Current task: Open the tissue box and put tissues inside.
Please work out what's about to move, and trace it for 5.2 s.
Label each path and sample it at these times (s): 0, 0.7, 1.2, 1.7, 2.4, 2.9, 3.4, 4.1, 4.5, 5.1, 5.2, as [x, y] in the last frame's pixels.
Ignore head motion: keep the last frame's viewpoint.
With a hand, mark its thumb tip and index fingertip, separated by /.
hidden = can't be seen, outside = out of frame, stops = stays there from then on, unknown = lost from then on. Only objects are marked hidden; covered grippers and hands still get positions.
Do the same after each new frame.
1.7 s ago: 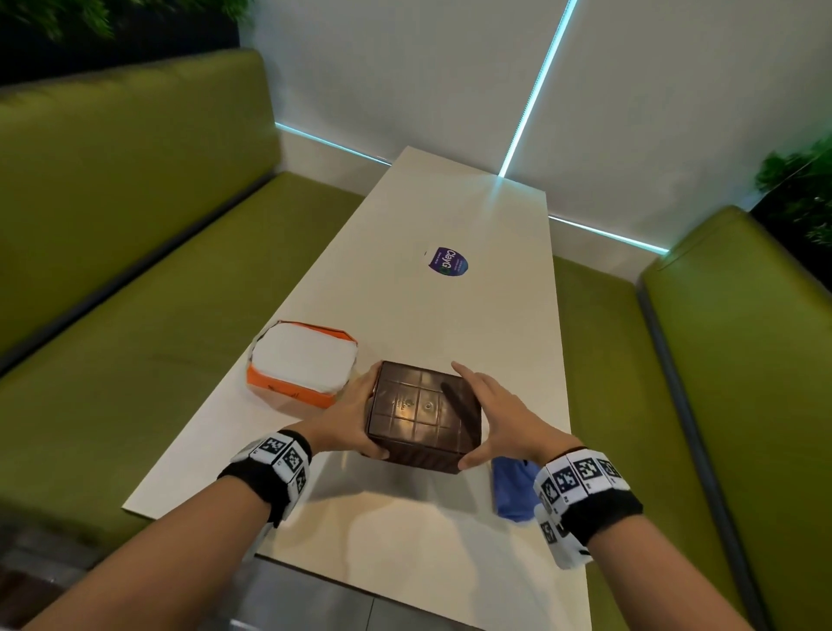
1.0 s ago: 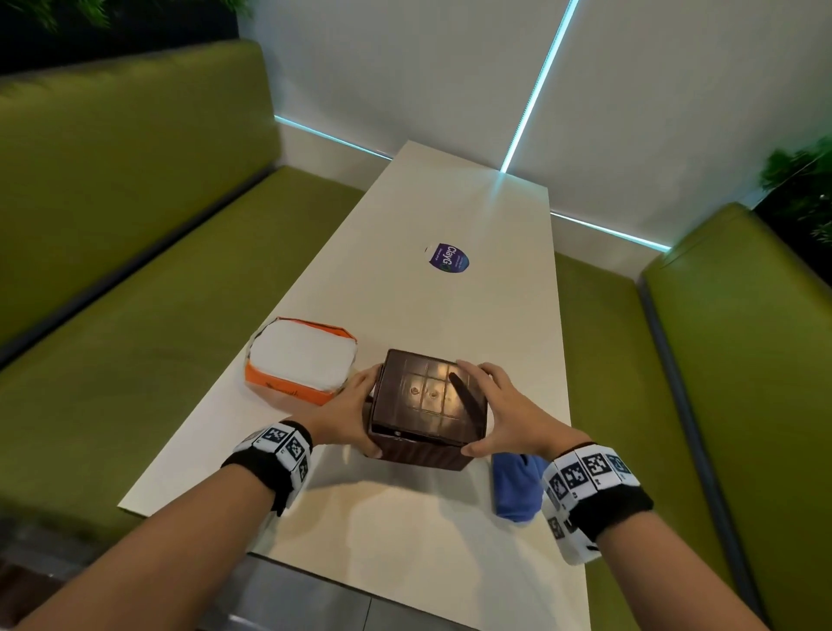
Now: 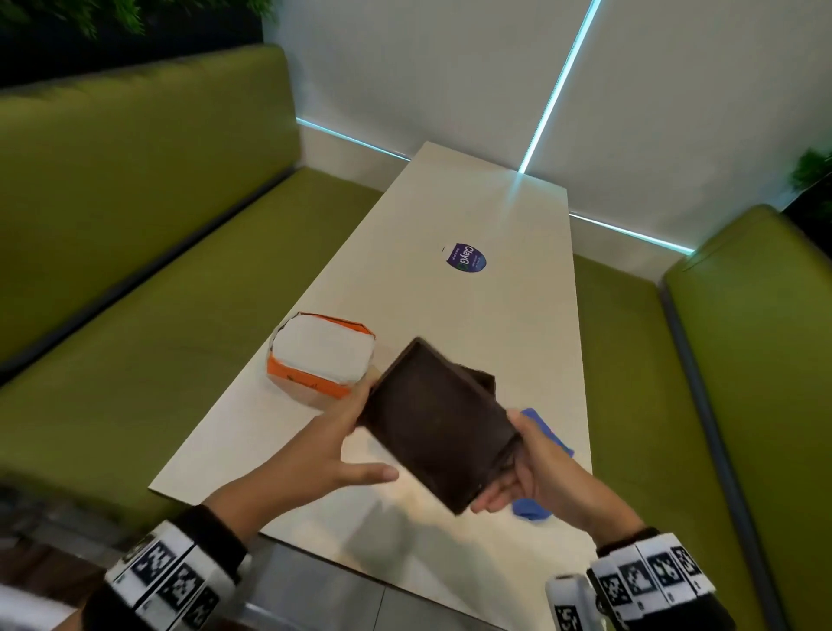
dark brown box lid: [439, 424] [432, 531] [417, 534] stops
white tissue stack: [322, 349] [322, 349] [322, 349] [319, 346] [322, 346] [317, 346] [307, 323] [404, 332] [452, 388] [428, 394] [405, 381]
left hand: [400, 463]/[386, 368] [325, 345]/[330, 328] [332, 358]/[328, 328] [332, 365]/[330, 330] [315, 356]/[320, 338] [311, 358]/[311, 340] [323, 337]/[311, 316] [386, 326]/[375, 294] [430, 382]/[436, 365] [416, 373]/[427, 363] [395, 350]/[411, 345]
right hand: [501, 408]/[461, 442] [473, 498]/[468, 497] [386, 427]/[379, 431] [334, 361]/[342, 337] [329, 367]/[354, 346] [329, 361]/[352, 353] [340, 330]/[355, 317] [456, 333]/[468, 322] [480, 390]/[491, 378] [462, 394]/[470, 381] [451, 374]/[460, 358]

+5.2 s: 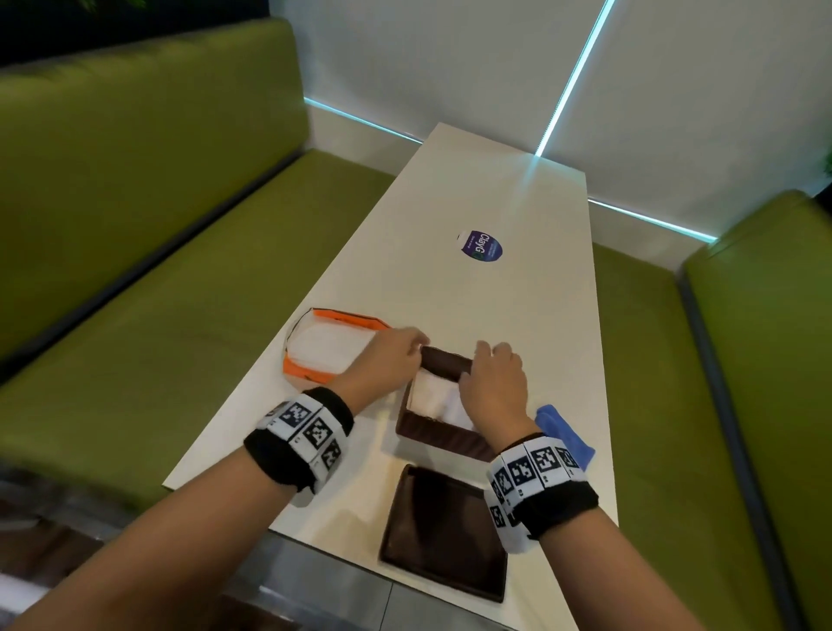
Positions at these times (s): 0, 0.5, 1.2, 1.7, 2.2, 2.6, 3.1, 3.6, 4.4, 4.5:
white tissue stack: [328, 345] [328, 345] [324, 357] [321, 360] [323, 345] [325, 325] [326, 323] [346, 298] [467, 356] [477, 361]
left hand: [413, 347]/[429, 340] [330, 341]/[345, 325] [330, 362]/[338, 343] [325, 390]/[339, 348] [316, 366]/[324, 340] [323, 349]/[329, 298] [323, 343]/[327, 275] [340, 300]/[321, 234] [429, 323]/[405, 306] [434, 331]/[410, 312]
right hand: [471, 371]/[480, 354] [344, 393]/[355, 391] [363, 371]/[361, 349] [356, 368]/[354, 344] [346, 372]/[362, 353] [345, 357]/[366, 338] [360, 356]/[367, 332] [376, 316]/[414, 279] [495, 341]/[498, 343] [503, 353]/[517, 347]

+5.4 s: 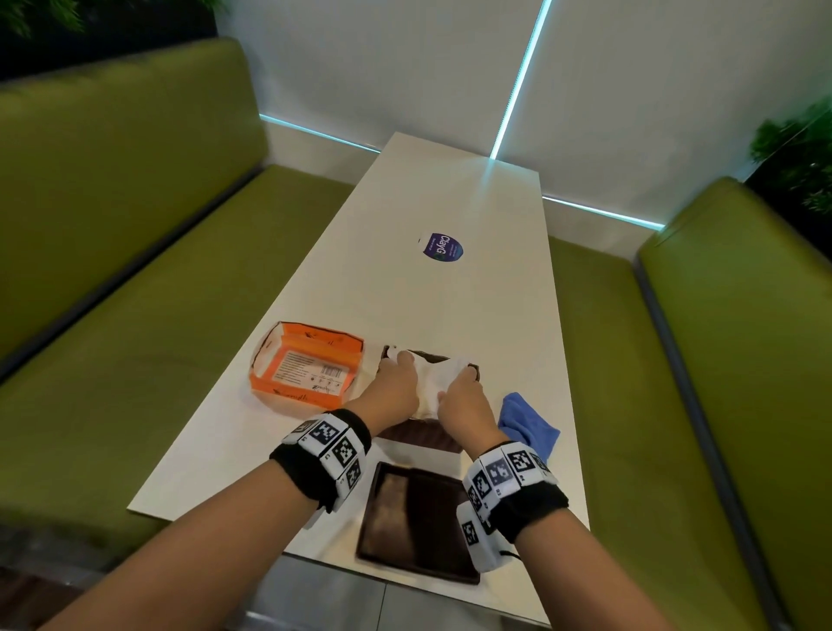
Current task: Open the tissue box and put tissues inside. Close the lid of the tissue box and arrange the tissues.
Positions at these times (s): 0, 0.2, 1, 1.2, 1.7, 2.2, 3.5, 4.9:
brown woven tissue box: [428, 416] [428, 416] [428, 416] [428, 416] [428, 416] [428, 416] [425, 423] [442, 400]
dark brown box lid: [417, 522] [417, 522] [417, 522] [417, 522] [418, 523] [435, 410] [428, 383] [439, 392]
left hand: [400, 388]/[406, 360] [390, 379]/[408, 356] [399, 386]/[414, 372] [396, 450]/[411, 440] [379, 604]/[400, 533] [386, 383]/[392, 374] [395, 365]/[388, 347] [417, 376]/[384, 339]
right hand: [445, 393]/[468, 377] [450, 384]/[475, 364] [460, 400]/[458, 372] [428, 510]/[437, 491] [441, 619]/[448, 582] [476, 406]/[485, 383] [469, 378]/[488, 364] [495, 378]/[471, 379]

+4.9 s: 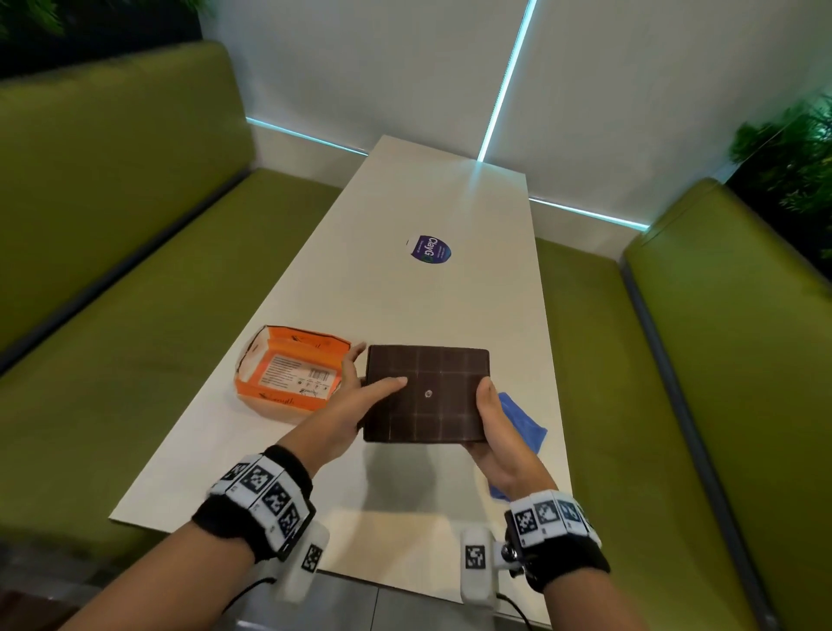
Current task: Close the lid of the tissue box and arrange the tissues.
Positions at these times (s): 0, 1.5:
left hand: [402, 378]/[370, 341] [375, 390]/[377, 363]
right hand: [480, 378]/[458, 379] [441, 392]/[450, 376]

